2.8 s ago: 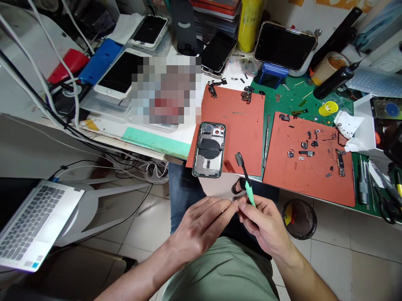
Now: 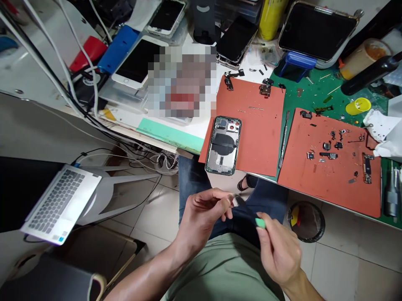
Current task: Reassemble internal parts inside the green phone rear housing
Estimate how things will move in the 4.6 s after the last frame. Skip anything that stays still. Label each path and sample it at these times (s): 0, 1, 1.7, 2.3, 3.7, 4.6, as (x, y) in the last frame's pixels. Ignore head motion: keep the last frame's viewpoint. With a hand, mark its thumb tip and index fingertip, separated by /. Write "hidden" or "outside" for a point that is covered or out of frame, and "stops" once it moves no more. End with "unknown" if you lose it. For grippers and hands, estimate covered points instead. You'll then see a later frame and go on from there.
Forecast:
green-handled black brush: (255, 217) (263, 213) (252, 216) (266, 199) (270, 191) (278, 183)
tiny metal phone part: (235, 196) (234, 196) (232, 199) (239, 201) (245, 198) (250, 194)
left hand: (231, 199)/(232, 204) (230, 199)/(231, 204) (227, 199)/(229, 205) (235, 202)/(237, 209) (243, 201)/(246, 201) (245, 198)/(248, 194)
right hand: (264, 225)/(259, 213) (263, 225)/(258, 212) (259, 227)/(254, 213) (255, 212)/(249, 212) (247, 203)/(241, 205) (257, 201)/(257, 193)

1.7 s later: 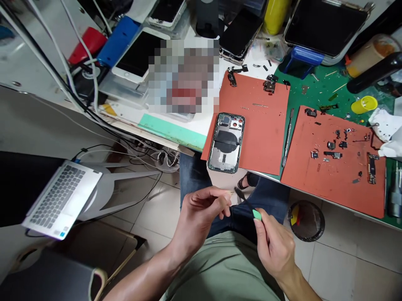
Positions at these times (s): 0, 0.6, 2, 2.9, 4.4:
green-handled black brush: (253, 212) (267, 196) (272, 188) (282, 180) (291, 194)
tiny metal phone part: (233, 195) (240, 197) (247, 194) (253, 190) (262, 165)
left hand: (228, 195)/(230, 201) (237, 198)/(239, 205) (245, 198)/(248, 198) (247, 194)/(250, 191) (260, 165)/(256, 179)
right hand: (260, 223)/(255, 210) (256, 209)/(250, 209) (248, 199)/(242, 201) (259, 197)/(259, 190) (290, 205)/(284, 188)

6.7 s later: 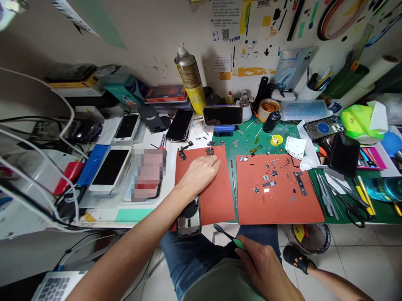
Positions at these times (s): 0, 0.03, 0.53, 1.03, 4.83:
left hand: (215, 164)/(215, 170) (215, 164)/(215, 169) (215, 160)/(214, 169) (219, 160)/(214, 168) (171, 238)/(177, 247)

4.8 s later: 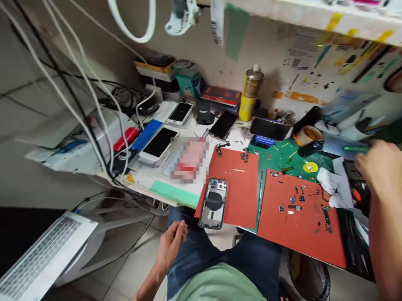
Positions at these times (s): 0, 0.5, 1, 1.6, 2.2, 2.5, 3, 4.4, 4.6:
green phone rear housing: (214, 203) (214, 203) (217, 225) (222, 208) (223, 210) (224, 212) (231, 219) (236, 237) (237, 234)
metal tweezers: hidden hidden hidden (358, 231) (358, 231) (359, 230) (375, 274) (278, 285) (279, 285)
left hand: (188, 221)/(189, 232) (205, 224)/(209, 237) (203, 202)/(215, 196) (224, 187)/(230, 179) (223, 188)/(230, 180) (223, 189)/(231, 181) (222, 189)/(236, 184) (225, 199)/(240, 190) (226, 199)/(238, 190)

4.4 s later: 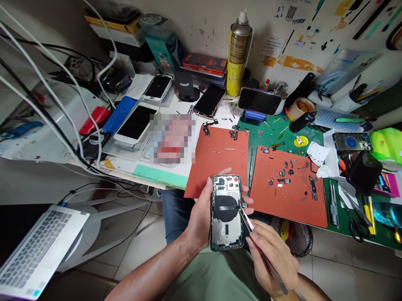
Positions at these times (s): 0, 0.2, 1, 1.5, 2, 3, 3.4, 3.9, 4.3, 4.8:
metal tweezers: (262, 249) (263, 249) (268, 245) (271, 245) (271, 244) (269, 240) (266, 239) (264, 242) (265, 241) (266, 240)
left hand: (212, 177)/(229, 169) (213, 177)/(227, 168) (213, 176)/(229, 167) (216, 177)/(232, 168) (217, 176)/(236, 171) (218, 176)/(237, 172) (218, 175)/(236, 171) (217, 176)/(231, 169) stops
right hand: (252, 235)/(249, 234) (254, 234)/(249, 233) (257, 233)/(257, 229) (260, 233)/(260, 229) (259, 232)/(259, 229) (259, 229)/(257, 227) (255, 230)/(255, 228) (254, 234)/(254, 234) (256, 237)/(254, 234) (258, 237)/(253, 234)

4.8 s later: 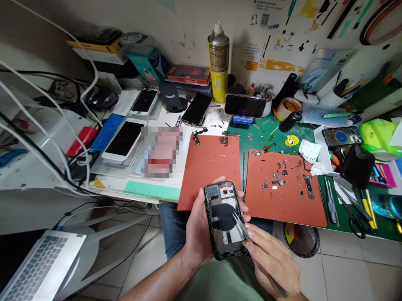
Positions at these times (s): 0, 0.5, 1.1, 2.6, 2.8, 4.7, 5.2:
metal tweezers: (257, 252) (257, 252) (259, 252) (261, 243) (260, 242) (282, 259) (250, 270)
left hand: (208, 185)/(224, 176) (208, 185)/(225, 177) (205, 187)/(224, 178) (200, 189)/(221, 178) (199, 191)/(219, 180) (210, 184)/(221, 171) (199, 186)/(212, 173)
right hand: (253, 247)/(246, 245) (254, 247)/(246, 245) (252, 243)/(249, 244) (252, 240)/(249, 234) (251, 239)/(249, 234) (270, 253)/(266, 245) (248, 263)/(244, 263)

